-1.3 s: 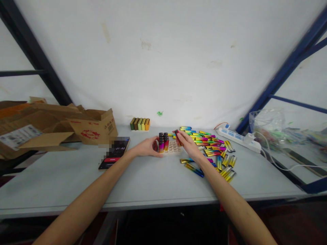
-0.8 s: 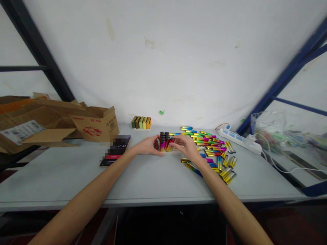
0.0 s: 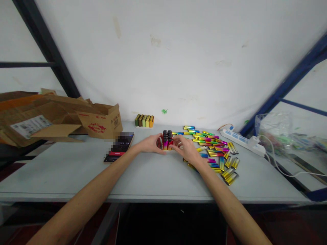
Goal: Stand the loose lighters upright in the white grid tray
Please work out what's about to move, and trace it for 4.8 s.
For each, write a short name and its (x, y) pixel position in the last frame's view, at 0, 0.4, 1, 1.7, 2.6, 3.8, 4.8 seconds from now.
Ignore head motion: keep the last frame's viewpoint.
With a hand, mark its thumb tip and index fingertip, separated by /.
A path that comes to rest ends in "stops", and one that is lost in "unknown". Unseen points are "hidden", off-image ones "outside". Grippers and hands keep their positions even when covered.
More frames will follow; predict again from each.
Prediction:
magenta and gold lighter: hidden (210, 160) (213, 158) (195, 131) (186, 135) (175, 138) (174, 137)
right hand: (169, 146)/(171, 142) (191, 139)/(190, 140) (210, 160)/(208, 160) (193, 130)/(194, 131) (187, 126)/(186, 138) (175, 135)/(176, 133) (209, 139)/(206, 138)

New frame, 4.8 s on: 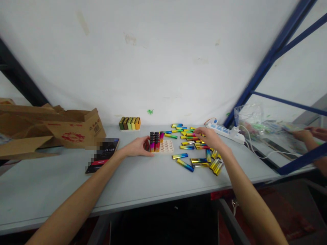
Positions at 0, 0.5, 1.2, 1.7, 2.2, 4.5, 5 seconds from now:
red and gold lighter: (202, 147) (202, 145) (183, 132) (177, 137) (176, 136) (161, 138) (161, 138)
right hand: (195, 135)/(193, 135) (204, 147)/(202, 148) (184, 128)/(183, 130) (176, 128)/(177, 140) (176, 127)/(172, 137) (200, 137)/(196, 136) (194, 136)/(194, 135)

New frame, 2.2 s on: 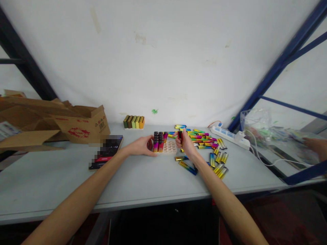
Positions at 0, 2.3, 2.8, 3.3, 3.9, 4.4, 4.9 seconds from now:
red and gold lighter: (180, 137) (165, 138) stops
magenta and gold lighter: hidden (201, 137) (201, 136) (194, 136) (180, 136) (182, 138) (177, 136)
right hand: (181, 128)/(175, 138) (204, 140)/(200, 138) (198, 138)/(197, 137) unknown

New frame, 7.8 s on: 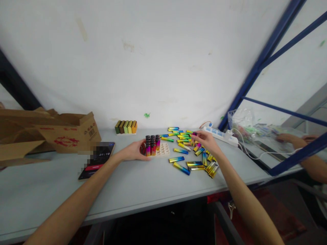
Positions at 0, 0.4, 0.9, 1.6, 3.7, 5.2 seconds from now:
magenta and gold lighter: (194, 137) (176, 135) (175, 141) (168, 142) (158, 146) (158, 145)
magenta and gold lighter: hidden hidden hidden hidden (198, 146) (191, 141)
right hand: (192, 136)/(192, 137) (177, 129)/(175, 132) (174, 133)/(175, 144) (166, 139)/(166, 139) (158, 147)/(160, 145) (195, 142)/(192, 139)

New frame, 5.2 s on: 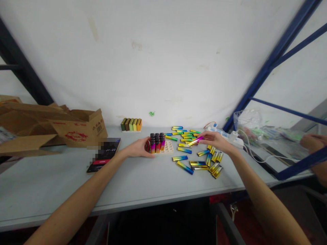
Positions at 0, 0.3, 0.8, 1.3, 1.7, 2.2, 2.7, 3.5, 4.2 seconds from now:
magenta and gold lighter: (196, 141) (184, 139) (178, 140) (176, 143) (174, 141) (165, 146) (162, 146) stops
red and gold lighter: hidden hidden (192, 144) (192, 144) (192, 144) (192, 144) (192, 144) (193, 143) (181, 134)
right hand: (200, 142)/(197, 139) (188, 132)/(184, 134) (178, 131)/(175, 142) (174, 136)/(176, 145) (175, 133)/(170, 139) (165, 142)/(167, 139) (160, 149)/(162, 144) (195, 145)/(194, 144) (181, 130)/(180, 132)

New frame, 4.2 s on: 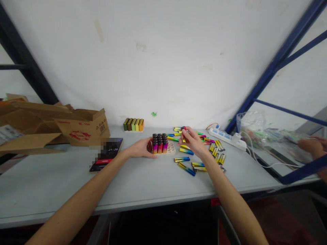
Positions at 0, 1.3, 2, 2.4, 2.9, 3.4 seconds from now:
red and gold lighter: (184, 135) (178, 139) (170, 142) (169, 141) (168, 138) (168, 138)
right hand: (184, 131)/(182, 133) (175, 138)/(174, 138) (170, 142)/(169, 141) (170, 145)/(168, 139) (210, 132)/(207, 130) (206, 136)/(207, 137)

